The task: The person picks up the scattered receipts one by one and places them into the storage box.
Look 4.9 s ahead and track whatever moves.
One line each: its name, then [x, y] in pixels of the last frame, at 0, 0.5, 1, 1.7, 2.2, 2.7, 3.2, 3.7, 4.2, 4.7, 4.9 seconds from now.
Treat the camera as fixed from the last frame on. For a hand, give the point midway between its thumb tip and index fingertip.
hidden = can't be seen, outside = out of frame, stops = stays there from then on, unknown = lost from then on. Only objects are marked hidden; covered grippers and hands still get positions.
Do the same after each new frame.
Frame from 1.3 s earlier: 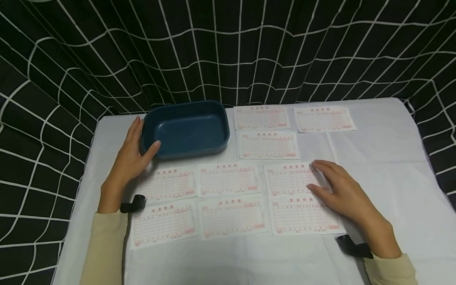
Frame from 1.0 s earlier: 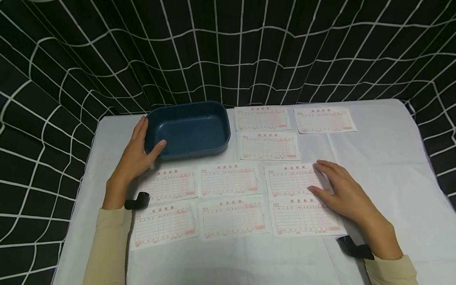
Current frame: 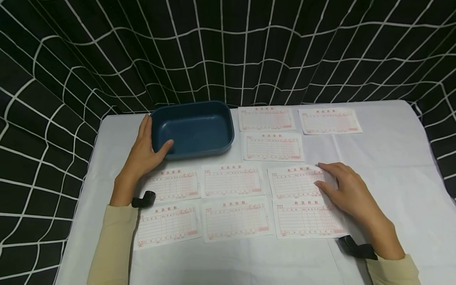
white receipt with red print: [299, 182] [302, 181] [303, 172] [294, 154] [274, 134] [238, 128] [211, 128] [197, 131] [189, 141] stops
right hand: [319, 171] [323, 172] [327, 167] [320, 153] [304, 138] [271, 127] [242, 121] [226, 120] [231, 113] [260, 143] [269, 155]

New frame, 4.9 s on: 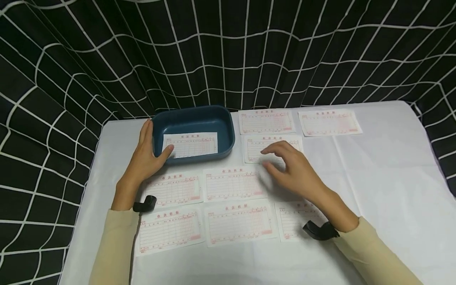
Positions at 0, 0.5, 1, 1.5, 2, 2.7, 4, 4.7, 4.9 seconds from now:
white receipt with red print: [305, 221] [305, 221] [305, 221] [305, 221] [305, 221] [305, 221] [313, 220] [311, 206] [308, 202]
right hand: [270, 158] [290, 177] [290, 181] [307, 190] [322, 198] [324, 200] [331, 207] [333, 205] [334, 200]

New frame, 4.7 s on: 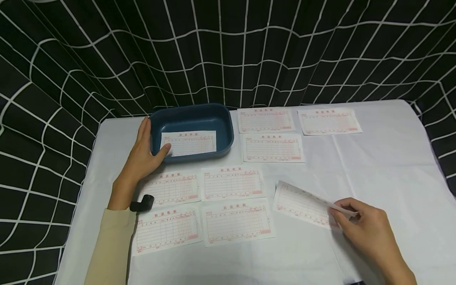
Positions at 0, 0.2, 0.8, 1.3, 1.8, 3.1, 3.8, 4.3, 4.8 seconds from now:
white receipt with red print: [311, 205] [308, 201] [313, 188] [300, 173] [273, 150] [203, 135] [190, 142] stops
right hand: [332, 204] [333, 200] [339, 183] [333, 171] [304, 150] [233, 124] [241, 120] [251, 141] [256, 160]

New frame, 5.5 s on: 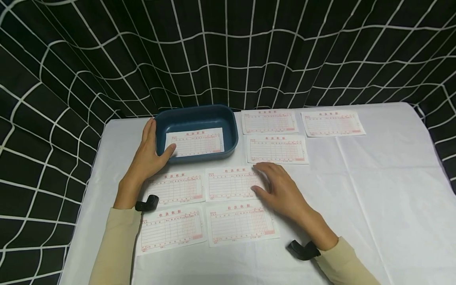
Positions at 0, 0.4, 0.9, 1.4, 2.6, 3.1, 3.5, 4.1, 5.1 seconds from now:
white receipt with red print: [237, 184] [237, 184] [235, 185] [237, 180] [241, 156] [235, 146] [221, 141] [207, 137] [202, 141]
right hand: [262, 174] [262, 175] [263, 175] [265, 176] [269, 165] [259, 146] [251, 138] [238, 126] [240, 129]

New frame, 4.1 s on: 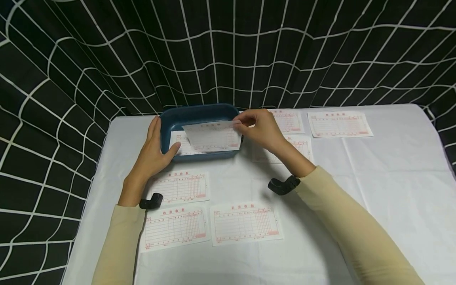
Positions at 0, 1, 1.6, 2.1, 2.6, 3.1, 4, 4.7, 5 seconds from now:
white receipt with red print: [247, 222] [247, 222] [247, 222] [247, 222] [247, 222] [247, 222] [243, 227] [245, 213] [244, 211]
right hand: [244, 126] [245, 128] [263, 174] [265, 199] [269, 206] [270, 206] [270, 210] [274, 205] [273, 206]

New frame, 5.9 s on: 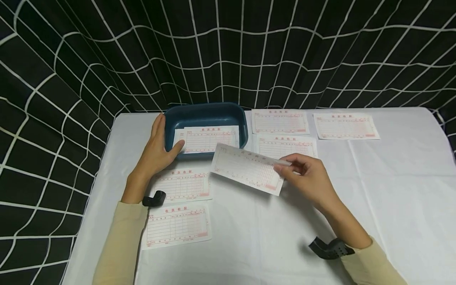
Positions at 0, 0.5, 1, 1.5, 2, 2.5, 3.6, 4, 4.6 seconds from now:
white receipt with red print: [249, 169] [235, 142] [212, 132] [200, 137] stops
right hand: [281, 166] [268, 137] [244, 124] [226, 126] [219, 123] [215, 141] [210, 176] stops

